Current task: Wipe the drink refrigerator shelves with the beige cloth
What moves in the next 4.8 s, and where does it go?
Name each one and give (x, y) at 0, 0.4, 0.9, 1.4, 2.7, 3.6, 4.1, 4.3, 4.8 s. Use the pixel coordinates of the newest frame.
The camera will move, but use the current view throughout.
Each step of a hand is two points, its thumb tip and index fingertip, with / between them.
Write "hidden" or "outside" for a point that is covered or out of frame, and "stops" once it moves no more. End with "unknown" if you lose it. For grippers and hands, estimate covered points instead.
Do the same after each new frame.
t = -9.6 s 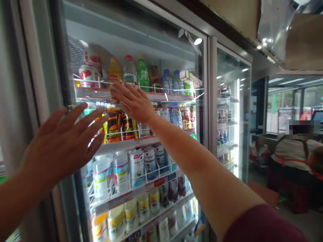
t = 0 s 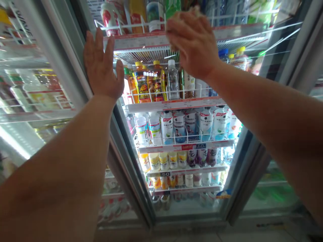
beige cloth: (192, 17) (198, 30) (207, 18) (212, 18) (214, 38) (244, 45) (242, 50) (228, 54) (231, 55)
left hand: (121, 66)/(112, 37) (129, 74)/(129, 50) (158, 78)/(161, 55) (157, 78)/(162, 54) (157, 77)/(161, 53) (196, 84)/(207, 58) stops
right hand: (179, 46)/(165, 35) (186, 58)/(172, 44) (198, 42)/(188, 33) (202, 41)/(201, 13) (203, 62)/(190, 54) (236, 59)/(242, 28) (239, 60)/(239, 37) (224, 65)/(221, 47) (228, 62)/(226, 45)

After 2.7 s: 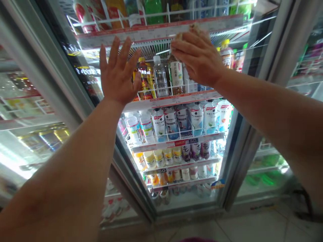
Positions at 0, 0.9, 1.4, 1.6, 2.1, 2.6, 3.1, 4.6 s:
beige cloth: (192, 32) (223, 38) (222, 43) (209, 48) (212, 49) (227, 45) (204, 48) (164, 74)
left hand: (140, 75)/(141, 50) (180, 80)/(187, 53) (179, 77)/(188, 54) (179, 78)/(187, 53) (179, 78)/(188, 53) (179, 79)/(190, 55) (172, 89)/(180, 69) (136, 115)/(135, 98)
right hand: (184, 57)/(171, 50) (217, 52)/(220, 20) (221, 53)/(218, 30) (206, 60)/(201, 41) (209, 56)/(206, 38) (224, 50)/(226, 29) (198, 69)/(187, 56) (155, 94)/(144, 81)

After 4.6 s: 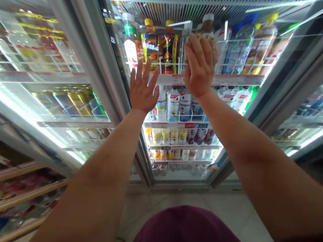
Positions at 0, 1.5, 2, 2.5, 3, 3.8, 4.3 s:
beige cloth: (203, 42) (196, 66) (241, 59) (234, 66) (236, 65) (260, 60) (257, 64)
left hand: (160, 86)/(159, 68) (159, 87)/(158, 68) (185, 78)/(185, 61) (194, 81)/(199, 61) stops
right hand: (186, 65)/(176, 47) (192, 82)/(180, 73) (230, 76)/(227, 58) (222, 84)/(215, 71) (221, 87)/(214, 72) (247, 73)/(250, 51) (239, 80)/(236, 65)

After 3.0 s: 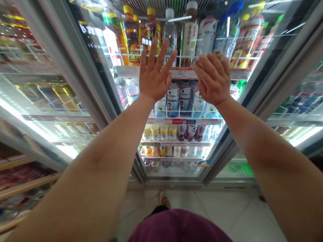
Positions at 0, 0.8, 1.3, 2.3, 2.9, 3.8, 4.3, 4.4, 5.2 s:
beige cloth: (215, 58) (239, 51) (237, 56) (259, 68) (256, 70) (242, 75) (178, 95) (188, 73) (164, 81)
left hand: (175, 74)/(178, 52) (172, 75)/(178, 52) (174, 74)/(178, 53) (200, 95)/(218, 81) (199, 95)/(217, 81) (178, 103)/(189, 91) (149, 111)/(150, 100) stops
right hand: (200, 81)/(195, 66) (227, 66)/(229, 42) (220, 74)/(217, 58) (249, 73)/(256, 58) (245, 77)/(256, 60) (231, 85)/(234, 67) (173, 106)/(161, 97) (182, 91)/(172, 76) (160, 94)/(148, 83)

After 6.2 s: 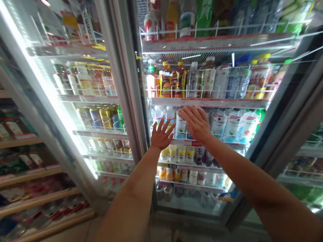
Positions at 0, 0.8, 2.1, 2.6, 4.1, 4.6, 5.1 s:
beige cloth: (191, 112) (201, 114) (187, 122) (173, 128) (103, 122) (108, 129) (107, 133)
left hand: (173, 133)/(175, 124) (172, 132)/(174, 123) (174, 136)/(177, 126) (155, 146)/(161, 137) (70, 112)/(60, 99) (70, 112)/(64, 99) (68, 113)/(64, 99)
right hand: (188, 122)/(182, 112) (197, 125)/(189, 116) (183, 133)/(176, 127) (170, 135)/(163, 128) (98, 132)/(91, 126) (103, 138)/(97, 133) (102, 143)/(93, 137)

